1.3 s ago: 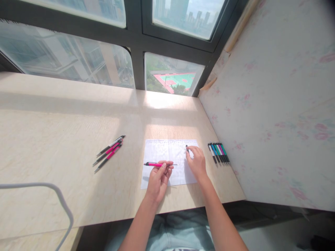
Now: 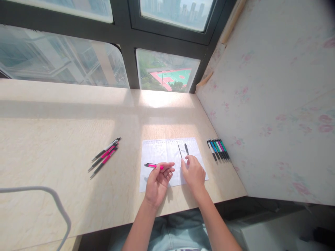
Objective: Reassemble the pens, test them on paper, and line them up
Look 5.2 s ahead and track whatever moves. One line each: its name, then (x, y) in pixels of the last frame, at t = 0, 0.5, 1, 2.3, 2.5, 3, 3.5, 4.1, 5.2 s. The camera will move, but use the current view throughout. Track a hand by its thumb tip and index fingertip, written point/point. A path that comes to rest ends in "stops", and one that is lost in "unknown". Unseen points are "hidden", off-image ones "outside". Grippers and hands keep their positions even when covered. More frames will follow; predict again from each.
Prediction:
pink pen barrel: (154, 166) (157, 169) (167, 167) (168, 169) (168, 171) (164, 168) (164, 165) (170, 152) (170, 154)
left hand: (161, 166)/(167, 166) (167, 168)/(172, 162) (162, 167)/(159, 160) (167, 171)/(163, 160) (167, 171)/(163, 161) (162, 168)/(153, 158) (165, 165)/(162, 156) (171, 150)/(171, 144) (179, 187)/(179, 196)
right hand: (184, 161)/(185, 160) (169, 170)/(167, 169) (176, 171)/(177, 171) (182, 158)/(180, 158) (180, 153)/(178, 153) (180, 173)/(177, 168) (183, 185)/(177, 179) (190, 187)/(183, 182) (181, 184)/(183, 194)

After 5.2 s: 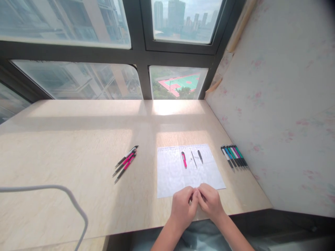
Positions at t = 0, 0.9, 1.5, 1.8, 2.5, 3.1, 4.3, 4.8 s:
pink pen barrel: (184, 160) (184, 160) (184, 160) (184, 160) (184, 160) (185, 159) (187, 177) (182, 174)
small white pen click piece: (191, 160) (191, 160) (191, 160) (191, 160) (191, 160) hidden (191, 159) (194, 174)
left hand: (196, 194)/(196, 203) (194, 191)/(194, 200) (194, 191)/(193, 200) (194, 191)/(193, 200) (196, 191)/(195, 200) (191, 188)/(191, 198) (186, 179)/(188, 177) (182, 177)/(182, 174)
right hand: (198, 191)/(201, 202) (202, 187)/(206, 199) (201, 186)/(204, 197) (201, 185)/(206, 197) (202, 185)/(206, 197) (186, 166)/(188, 164) (193, 159)/(193, 160) (196, 174)/(196, 173)

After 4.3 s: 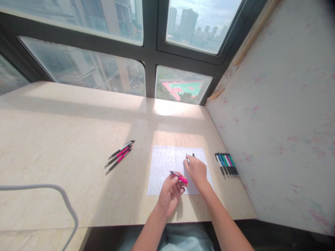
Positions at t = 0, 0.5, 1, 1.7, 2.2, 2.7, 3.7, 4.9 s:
thin ink refill: (187, 158) (187, 158) (187, 158) (187, 158) (187, 158) (187, 158) (180, 165) (201, 178)
small white pen click piece: (185, 161) (187, 175) (186, 176) hidden hidden hidden hidden hidden
right hand: (187, 161)/(187, 162) (189, 175)/(188, 174) (189, 179)/(186, 179) (190, 181)/(187, 180) (189, 180)/(187, 180) (193, 172)/(192, 170) (185, 172)/(185, 171) (213, 182)/(211, 183)

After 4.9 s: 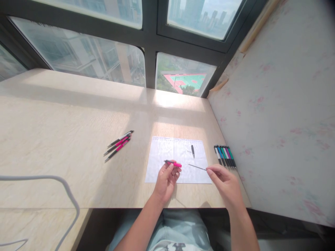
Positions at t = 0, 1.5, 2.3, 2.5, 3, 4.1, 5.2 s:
thin ink refill: (198, 167) (189, 171) (186, 170) (185, 168) (184, 167) (186, 166) (187, 167)
small metal pen spring: (189, 151) (189, 151) (189, 151) (189, 151) hidden (199, 166) (195, 167)
right hand: (209, 172)/(207, 172) (194, 169)/(189, 166) (187, 171)/(186, 171) (189, 171)/(188, 164) (191, 151)/(186, 150) (203, 171)/(203, 169) (199, 171)/(199, 169)

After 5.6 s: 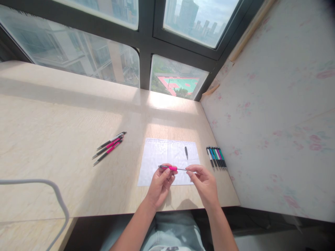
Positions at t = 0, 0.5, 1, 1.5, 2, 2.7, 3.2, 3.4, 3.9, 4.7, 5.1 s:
black pen grip section: (186, 152) (186, 152) (186, 152) (186, 152) (185, 153) (203, 172) (200, 169) (199, 171) (187, 173) stops
right hand: (189, 173)/(188, 171) (187, 172)/(187, 171) (186, 173)/(185, 171) (183, 172)/(183, 169) (186, 154)/(187, 154) (211, 177)/(209, 172) (209, 175)/(207, 171) (208, 175)/(205, 172) (195, 176)/(192, 175) (196, 174)/(191, 173) (197, 174)/(197, 186)

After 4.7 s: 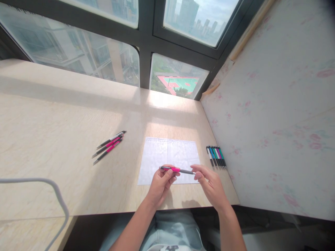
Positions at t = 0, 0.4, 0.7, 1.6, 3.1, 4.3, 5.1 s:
pink pen barrel: (171, 169) (171, 169) (170, 168) (172, 169) (170, 168) (167, 168) (178, 174)
black pen grip section: (187, 172) (187, 173) (186, 170) (187, 173) (185, 171) (183, 168) (179, 195)
left hand: (173, 170)/(174, 168) (173, 170)/(174, 168) (173, 169)/(174, 167) (175, 171)/(175, 169) (172, 169)/(173, 167) (171, 168)/(171, 166) (179, 173)/(181, 181)
right hand: (196, 173)/(191, 172) (197, 173)/(197, 185) (195, 174)/(193, 174) (194, 172)/(196, 186) (187, 174)/(185, 171) (188, 169)/(186, 168) (179, 166)/(172, 168)

